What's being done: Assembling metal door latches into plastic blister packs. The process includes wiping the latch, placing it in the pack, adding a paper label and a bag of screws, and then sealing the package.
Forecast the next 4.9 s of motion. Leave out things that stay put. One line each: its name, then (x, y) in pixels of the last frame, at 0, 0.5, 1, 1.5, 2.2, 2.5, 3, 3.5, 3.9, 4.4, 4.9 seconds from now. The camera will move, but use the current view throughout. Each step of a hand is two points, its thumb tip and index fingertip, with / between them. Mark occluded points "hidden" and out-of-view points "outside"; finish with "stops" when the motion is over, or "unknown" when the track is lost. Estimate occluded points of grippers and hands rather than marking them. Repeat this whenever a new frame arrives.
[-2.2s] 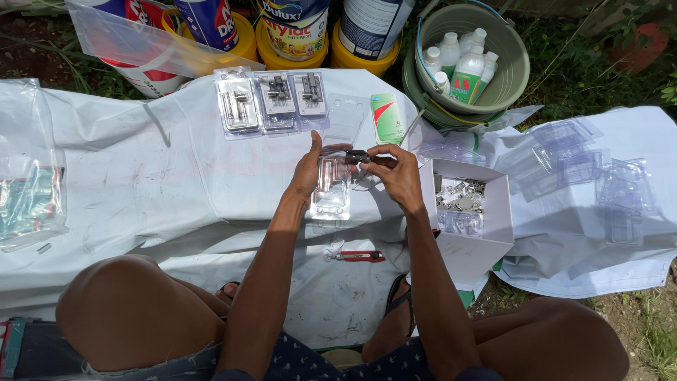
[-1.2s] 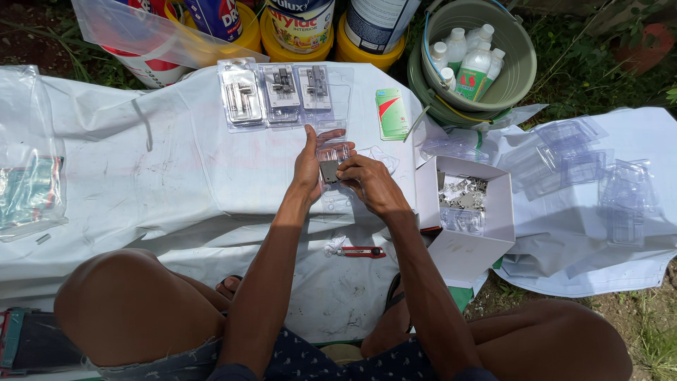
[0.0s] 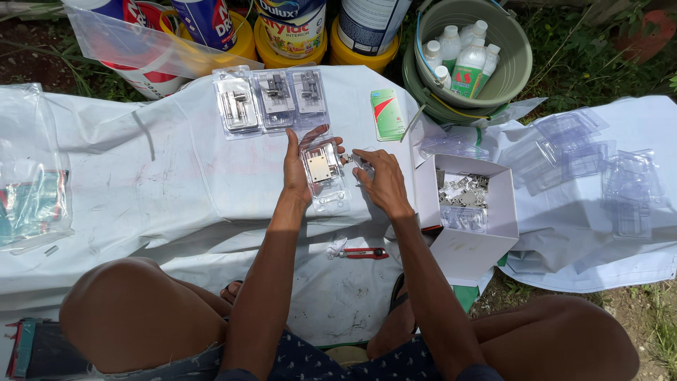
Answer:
small metal latch catch plate: (357, 160) (369, 161) (371, 165) (336, 162) (337, 152) (342, 164) (334, 167) (328, 174) (331, 170) (335, 165) (339, 161)
left hand: (288, 134)/(328, 133) (292, 134)/(333, 134) (296, 134)/(338, 137) stops
right hand: (359, 175)/(357, 159) (379, 164)/(372, 156) (373, 173)/(364, 163) (341, 161)/(336, 158) (340, 158)/(339, 154) (348, 173)/(345, 165) (342, 175)/(340, 168) (329, 180)/(326, 175) (334, 185)/(327, 185) (331, 183)/(326, 179) (342, 167)/(338, 163)

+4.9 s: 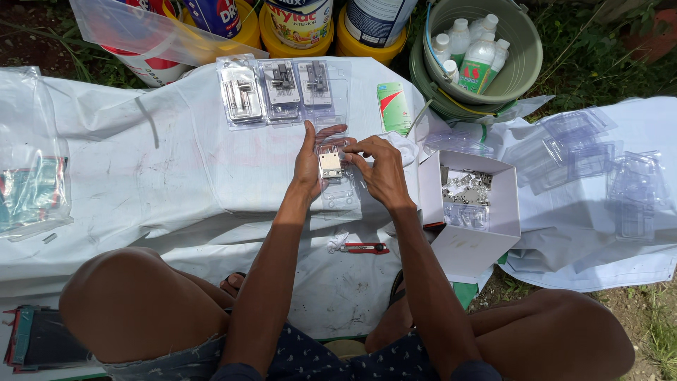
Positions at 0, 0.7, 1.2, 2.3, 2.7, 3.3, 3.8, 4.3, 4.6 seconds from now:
small metal latch catch plate: (345, 155) (353, 144) (358, 136) (334, 148) (332, 150) stops
right hand: (347, 161)/(343, 157) (358, 168)/(354, 147) (359, 147)/(361, 133) (335, 158)/(332, 146) (335, 156)/(330, 152) (336, 158)/(330, 156) (332, 159)/(328, 157) (356, 159)/(339, 149) (399, 121)/(411, 113)

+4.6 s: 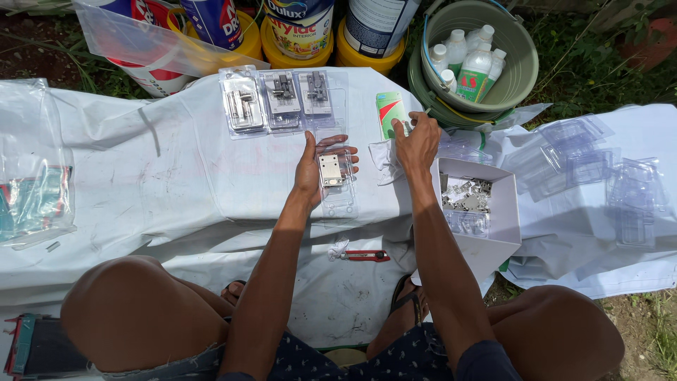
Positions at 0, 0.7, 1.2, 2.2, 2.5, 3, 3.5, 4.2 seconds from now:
green and red paper label: (390, 114) (396, 116) (397, 118) (350, 161) (343, 172) (390, 130) stops
right hand: (398, 129)/(409, 122) (404, 130)/(410, 131) (412, 129)/(412, 131) (367, 176)/(373, 163) (360, 189)/(363, 173) (390, 170)/(390, 156) stops

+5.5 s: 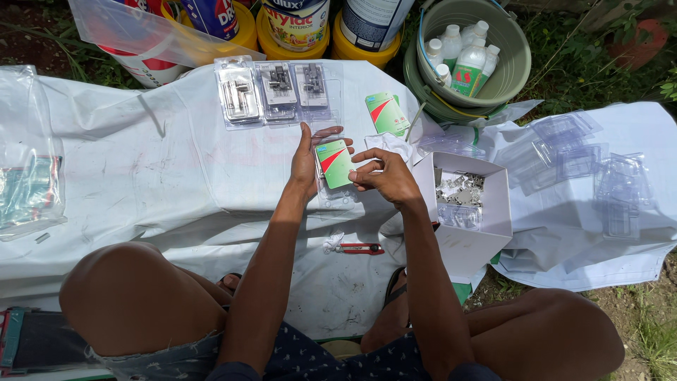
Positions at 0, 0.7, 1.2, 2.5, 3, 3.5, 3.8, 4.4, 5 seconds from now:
green and red paper label: (335, 164) (375, 124) (375, 124) (367, 134) (347, 165) (331, 167) stops
right hand: (350, 183)/(356, 168) (384, 161)/(384, 155) (385, 160)/(384, 154) (382, 161)/(378, 146) (347, 143)/(348, 132) (321, 146)/(320, 142) (318, 150)/(317, 146) (342, 159)/(356, 141) (334, 187)/(356, 143)

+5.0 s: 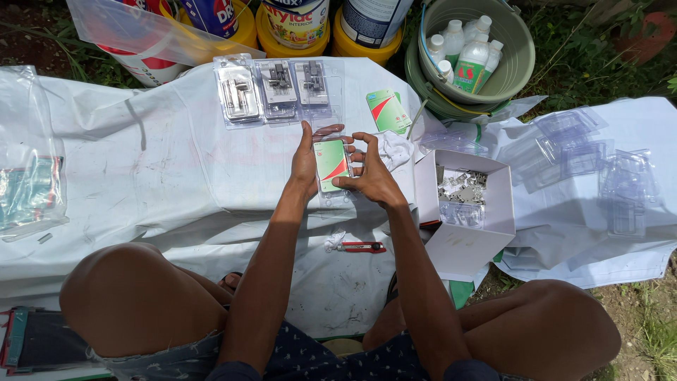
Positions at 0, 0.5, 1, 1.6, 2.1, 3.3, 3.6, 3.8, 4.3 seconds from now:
clear plastic blister pack: (332, 167) (332, 166) (331, 165) (333, 168) (337, 168) (345, 170) stops
left hand: (303, 126)/(343, 132) (303, 126)/(343, 131) (307, 129)/(343, 130) (313, 141)/(344, 134) (333, 152)/(343, 132) (340, 140)/(348, 148) (340, 140)/(349, 148) (340, 142)/(349, 149) (332, 136)/(345, 159)
right hand: (335, 187)/(357, 142) (334, 188)/(354, 139) (344, 181)/(358, 142) (348, 177)/(353, 142) (345, 170)/(360, 147) (354, 142)/(353, 147) (354, 146)/(352, 151) (353, 143)/(350, 149) (347, 153)/(346, 154)

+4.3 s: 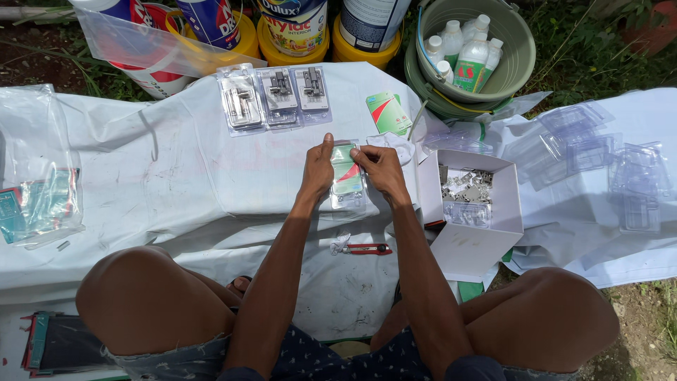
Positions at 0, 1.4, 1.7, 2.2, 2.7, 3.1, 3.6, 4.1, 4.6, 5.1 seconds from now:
clear plastic blister pack: (347, 175) (336, 170) (332, 167) (336, 164) (311, 169) (302, 180) (315, 177) (347, 168) stops
green and red paper label: (346, 170) (335, 163) (332, 162) (335, 163) (311, 168) (302, 179) (315, 176) (347, 167) stops
left hand: (332, 140)/(346, 162) (305, 136)/(339, 134) (300, 134)/(335, 134) (319, 144)/(342, 140) (288, 141)/(313, 137) (277, 153)/(302, 149) (291, 147)/(323, 148) (326, 138)/(354, 139) (321, 137)/(349, 137) (323, 135)/(351, 135)
right hand: (347, 156)/(346, 158) (360, 184)/(365, 195) (353, 179)/(358, 187) (387, 126)/(364, 126) (468, 152)/(468, 150) (426, 174)/(423, 162) (437, 182)/(435, 172) (476, 186)/(474, 189) (466, 192)/(461, 189) (464, 189)/(464, 184)

